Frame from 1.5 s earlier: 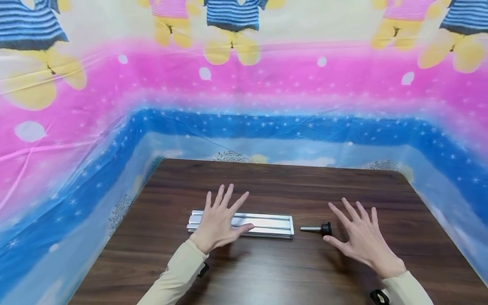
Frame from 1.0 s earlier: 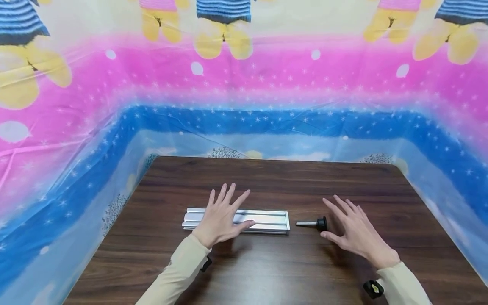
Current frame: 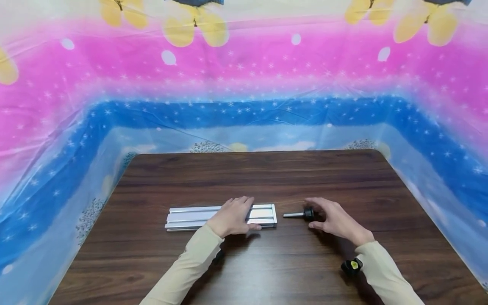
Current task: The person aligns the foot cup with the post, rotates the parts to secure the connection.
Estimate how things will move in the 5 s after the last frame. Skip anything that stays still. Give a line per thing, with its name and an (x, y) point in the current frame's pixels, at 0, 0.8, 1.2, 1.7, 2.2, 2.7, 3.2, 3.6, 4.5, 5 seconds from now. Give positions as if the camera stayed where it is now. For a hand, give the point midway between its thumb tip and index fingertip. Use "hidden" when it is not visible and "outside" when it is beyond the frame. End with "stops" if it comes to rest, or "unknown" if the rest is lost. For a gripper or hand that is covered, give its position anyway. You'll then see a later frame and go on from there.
black foot cup with threaded rod: (302, 214) (302, 214) (301, 213) (292, 207) (290, 203) (291, 207) (292, 209) (292, 209) (289, 206) (290, 205)
right hand: (299, 209) (300, 210) (301, 209) (293, 205) (289, 199) (291, 201) (295, 205) (296, 205) (291, 203) (291, 203)

